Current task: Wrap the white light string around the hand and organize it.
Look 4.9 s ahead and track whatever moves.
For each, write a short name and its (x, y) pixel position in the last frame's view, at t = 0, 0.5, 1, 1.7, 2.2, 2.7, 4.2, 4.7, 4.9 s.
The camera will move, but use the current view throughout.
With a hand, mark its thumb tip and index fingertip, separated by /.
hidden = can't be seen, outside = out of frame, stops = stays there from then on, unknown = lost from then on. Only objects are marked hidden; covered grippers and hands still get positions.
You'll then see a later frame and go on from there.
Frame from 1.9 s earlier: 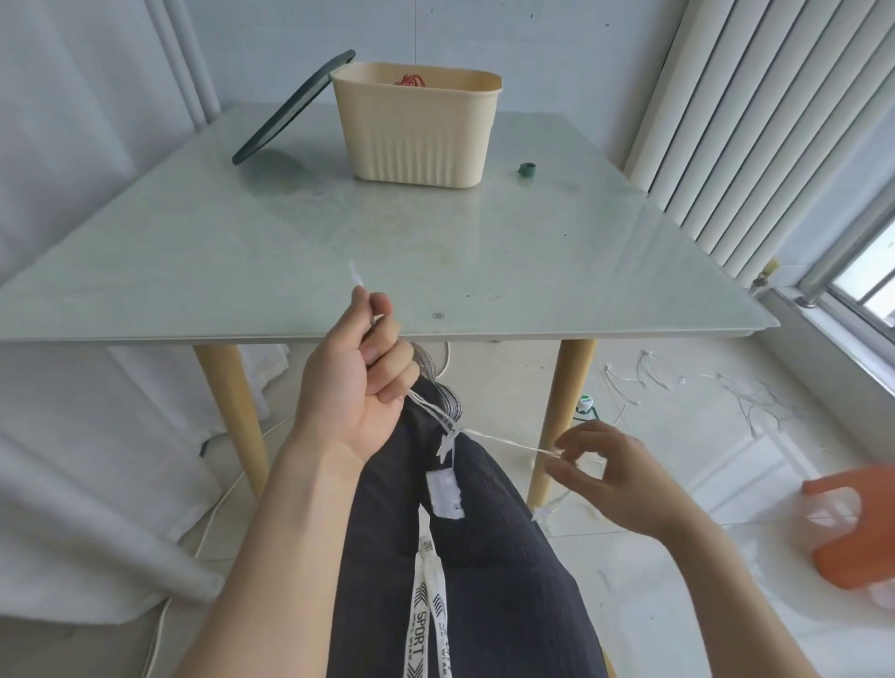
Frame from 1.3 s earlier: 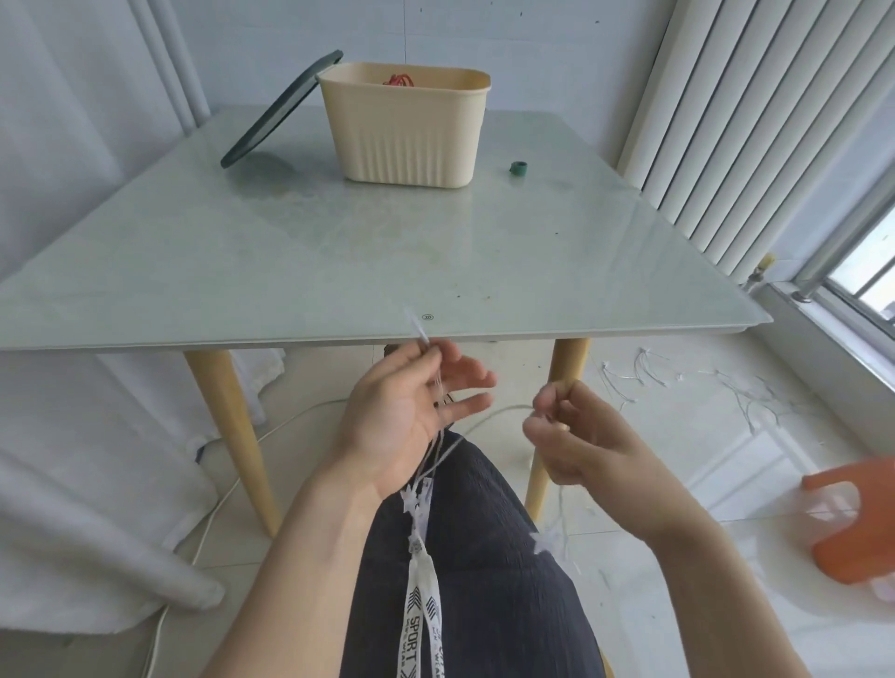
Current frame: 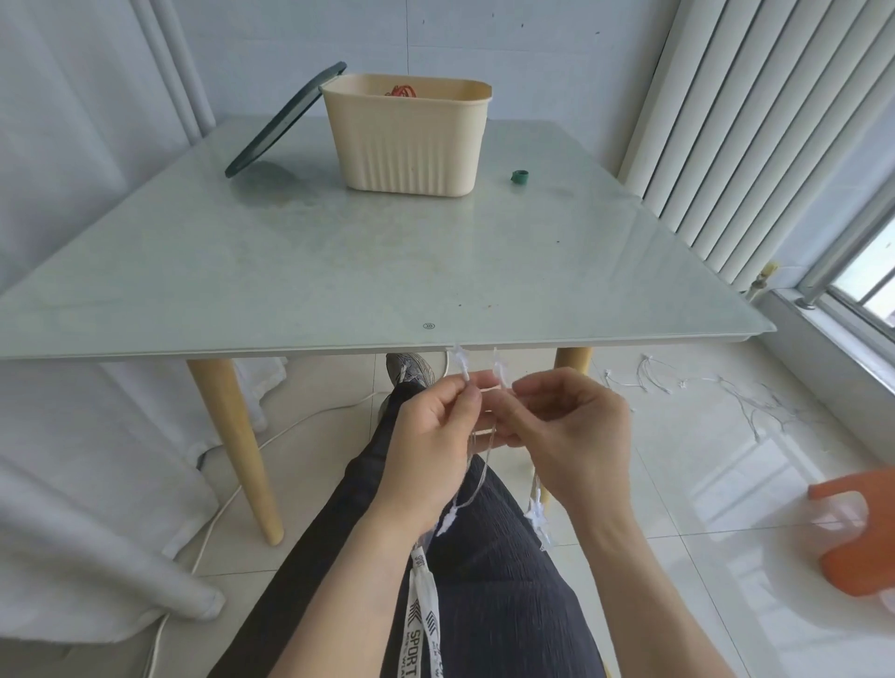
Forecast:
white star light string: (482, 440) (467, 445) (437, 429) (446, 458) (450, 458) (477, 433) (476, 381) (475, 390) (463, 380)
left hand: (472, 389)/(501, 386) (466, 385)/(495, 391) (398, 344)/(421, 354) (400, 347)/(434, 358) (439, 359)/(468, 385) (464, 381)/(485, 413) (475, 393)/(508, 398) (486, 399)/(513, 418) (463, 387)/(494, 412)
right hand: (489, 391)/(511, 387) (480, 409)/(460, 376) (495, 452)/(508, 460) (564, 442)/(579, 472) (527, 414)/(538, 446) (490, 425)/(486, 412) (487, 403)/(506, 403) (485, 411)/(494, 449) (491, 426)/(507, 470)

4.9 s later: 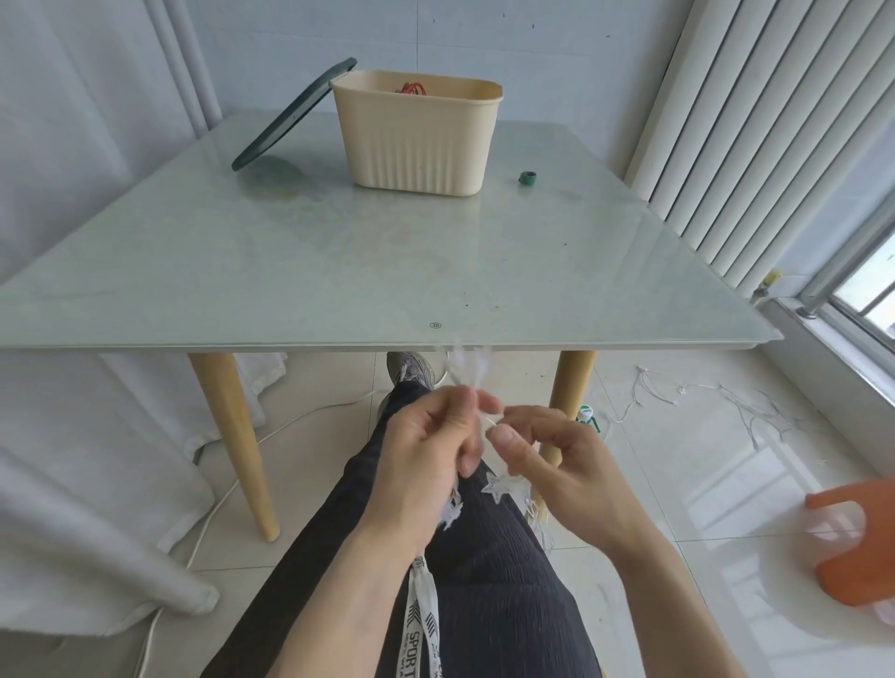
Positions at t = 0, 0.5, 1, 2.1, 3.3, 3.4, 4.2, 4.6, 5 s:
white star light string: (470, 380) (425, 442) (414, 442) (425, 513) (428, 501) (433, 501) (452, 389) (426, 382) (419, 450)
left hand: (470, 387)/(501, 413) (370, 346)/(385, 369) (358, 347)/(374, 364) (452, 401)/(460, 444) (464, 408)/(476, 422) (460, 396)/(479, 420) (455, 402)/(472, 438) (436, 395)/(463, 422) (385, 371)/(408, 388)
right hand: (498, 427)/(511, 472) (567, 440)/(560, 491) (564, 488)/(580, 509) (445, 487)/(449, 477) (493, 432)/(464, 455) (482, 429)/(457, 447) (472, 415)/(459, 407) (449, 441)/(459, 385) (480, 471)/(493, 486)

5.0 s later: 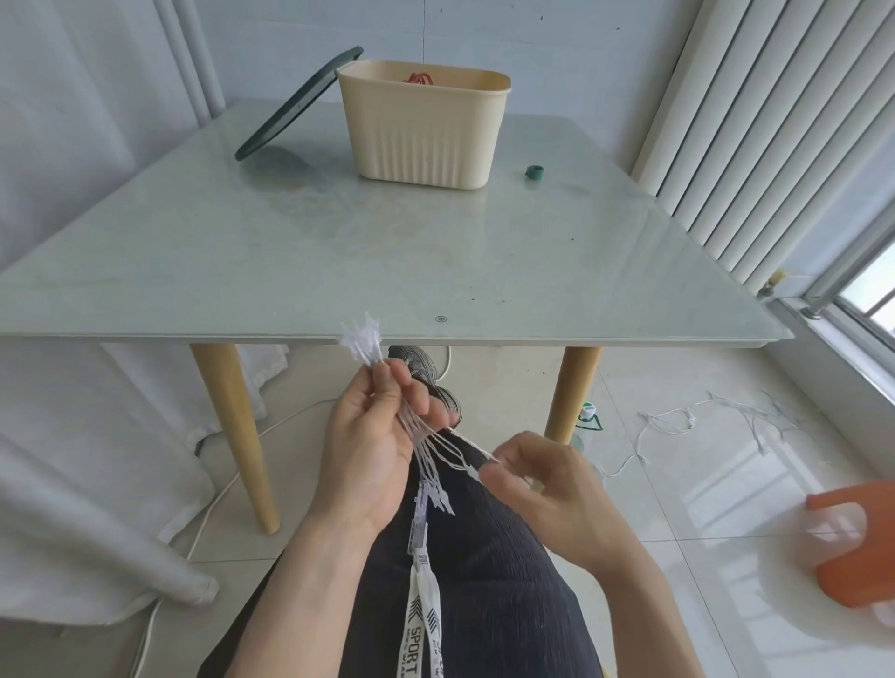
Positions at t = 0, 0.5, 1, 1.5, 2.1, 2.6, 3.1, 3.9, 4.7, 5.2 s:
white star light string: (424, 445) (406, 449) (434, 464) (440, 506) (427, 488) (467, 384) (427, 443) (422, 459) (448, 477) (440, 497)
left hand: (390, 364)/(413, 381) (354, 352)/(373, 368) (427, 366)/(451, 389) (455, 396)/(475, 433) (436, 388)/(455, 417) (467, 396)/(492, 423) (404, 371)/(432, 400) (356, 354)/(383, 370) (447, 400)/(470, 424) (438, 398)/(447, 415)
right hand: (484, 467)/(498, 482) (551, 456)/(569, 486) (489, 446)/(504, 471) (442, 460)/(452, 466) (493, 436)/(500, 453) (480, 399)/(486, 413) (463, 462)/(474, 463) (561, 459)/(558, 469) (476, 457)/(469, 450) (476, 517)/(481, 477)

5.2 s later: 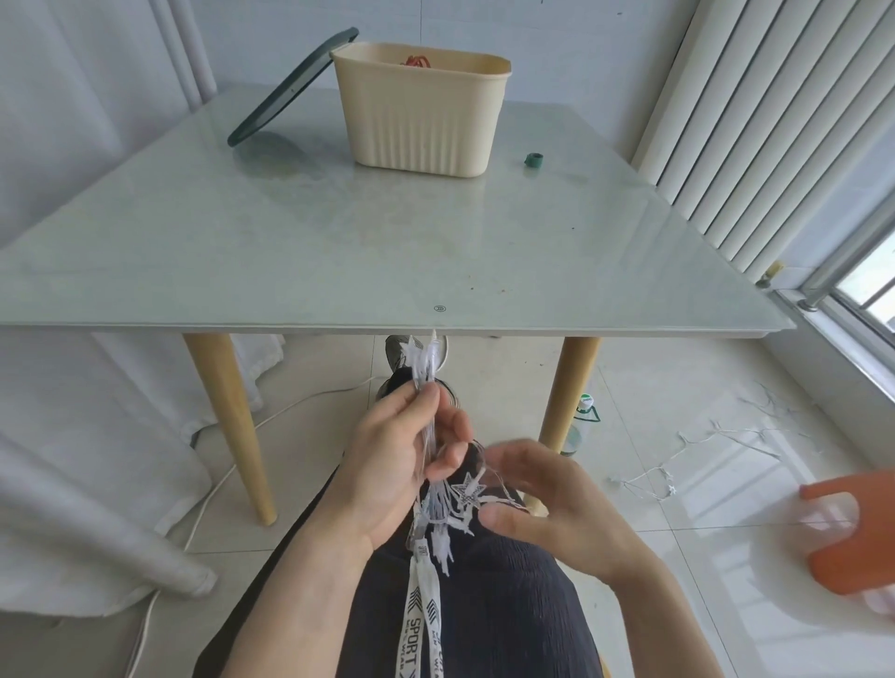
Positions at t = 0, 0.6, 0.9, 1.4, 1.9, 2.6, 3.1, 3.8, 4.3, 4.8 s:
white star light string: (439, 489) (452, 459) (459, 466) (455, 380) (467, 476) (433, 507) (444, 511) (432, 470) (414, 452) (444, 474)
left hand: (437, 389)/(446, 406) (453, 399)/(470, 418) (456, 395)/(474, 410) (459, 392)/(471, 417) (458, 391)/(475, 405) (431, 390)/(455, 414) (421, 389)/(444, 411) (391, 363)/(403, 382) (350, 342)/(366, 363) (419, 360)/(426, 401)
right hand: (475, 509)/(480, 468) (568, 411)/(562, 441) (513, 403)/(513, 461) (473, 407)/(484, 409) (476, 392)/(482, 400) (434, 446)/(432, 376) (431, 452)/(418, 405) (493, 443)/(504, 451) (587, 459)/(607, 493) (538, 441)/(551, 467)

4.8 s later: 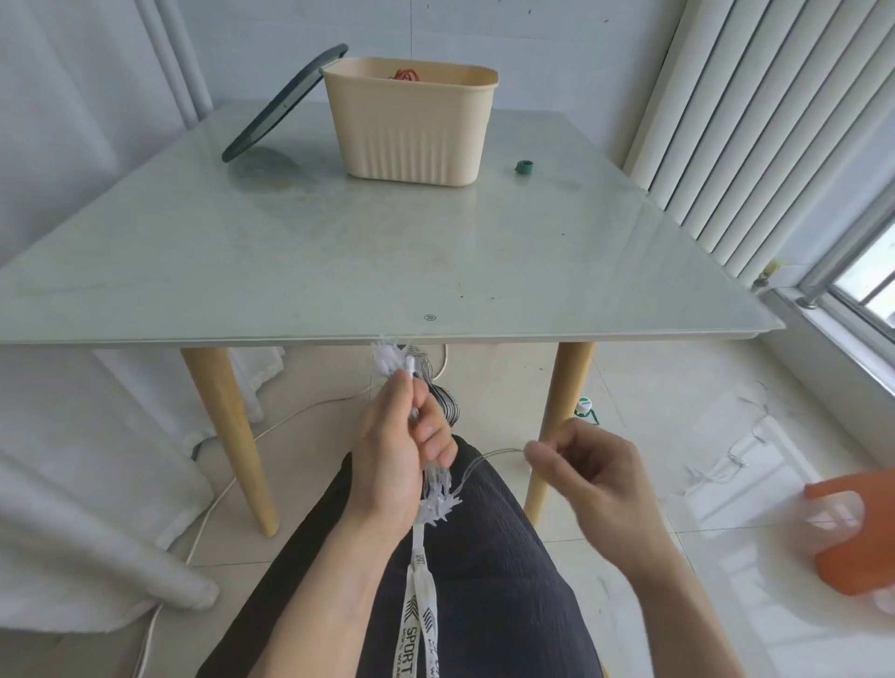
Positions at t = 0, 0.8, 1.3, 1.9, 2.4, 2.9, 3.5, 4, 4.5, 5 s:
white star light string: (435, 482) (442, 507) (456, 390) (430, 387) (435, 459) (415, 491) (406, 475) (424, 460) (453, 486) (450, 394)
left hand: (409, 369)/(416, 410) (448, 384)/(460, 430) (465, 394)/(479, 431) (441, 391)/(462, 424) (389, 364)/(416, 385) (378, 364)/(406, 389) (370, 359)/(392, 383) (409, 369)/(434, 397) (449, 389)/(470, 423) (459, 398)/(481, 430)
right hand: (528, 447)/(542, 473) (473, 431)/(466, 438) (486, 396)/(491, 419) (460, 414)/(448, 405) (495, 472)/(498, 476) (578, 480)/(578, 489) (584, 478)/(593, 481) (554, 431)/(539, 436) (469, 413)/(477, 419) (475, 409)/(471, 416)

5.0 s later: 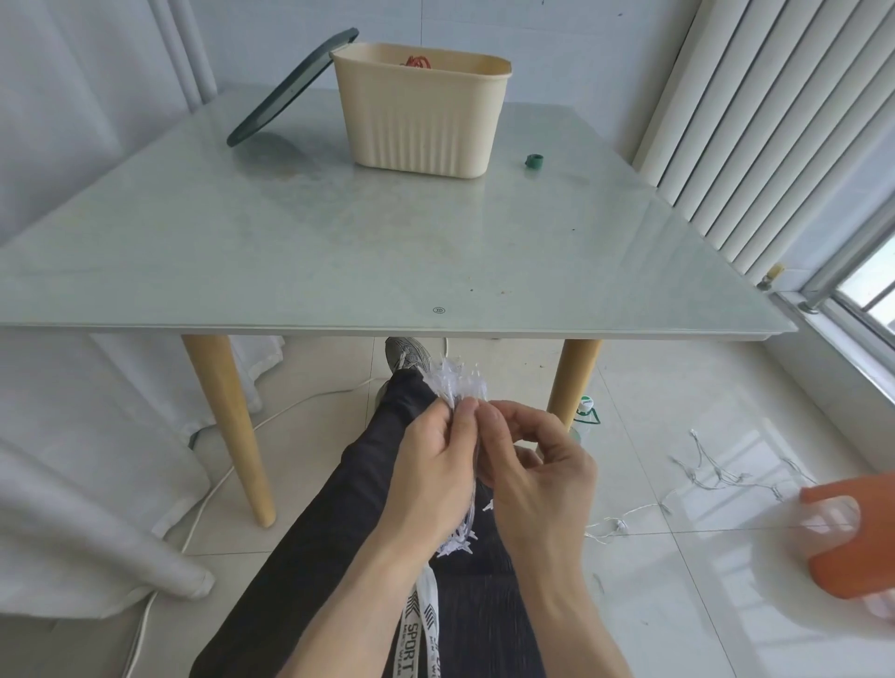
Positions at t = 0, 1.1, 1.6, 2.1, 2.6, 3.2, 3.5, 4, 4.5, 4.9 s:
white star light string: (459, 389) (405, 471) (389, 471) (385, 476) (383, 480) (389, 484) (392, 487) (407, 493) (469, 485) (484, 471)
left hand: (468, 393)/(489, 426) (362, 356)/(380, 378) (337, 359)/(355, 374) (334, 365)/(353, 379) (338, 369)/(355, 385) (342, 369)/(359, 385) (354, 372)/(370, 390) (396, 380)/(415, 401) (464, 388)/(495, 416) (466, 391)/(480, 434)
right hand: (484, 404)/(481, 411) (470, 502)/(482, 505) (554, 481)/(557, 492) (575, 476)/(561, 478) (583, 476)/(583, 444) (534, 509)/(529, 520) (540, 457)/(520, 499) (577, 414)/(542, 416) (492, 421)/(478, 432) (495, 403)/(503, 412)

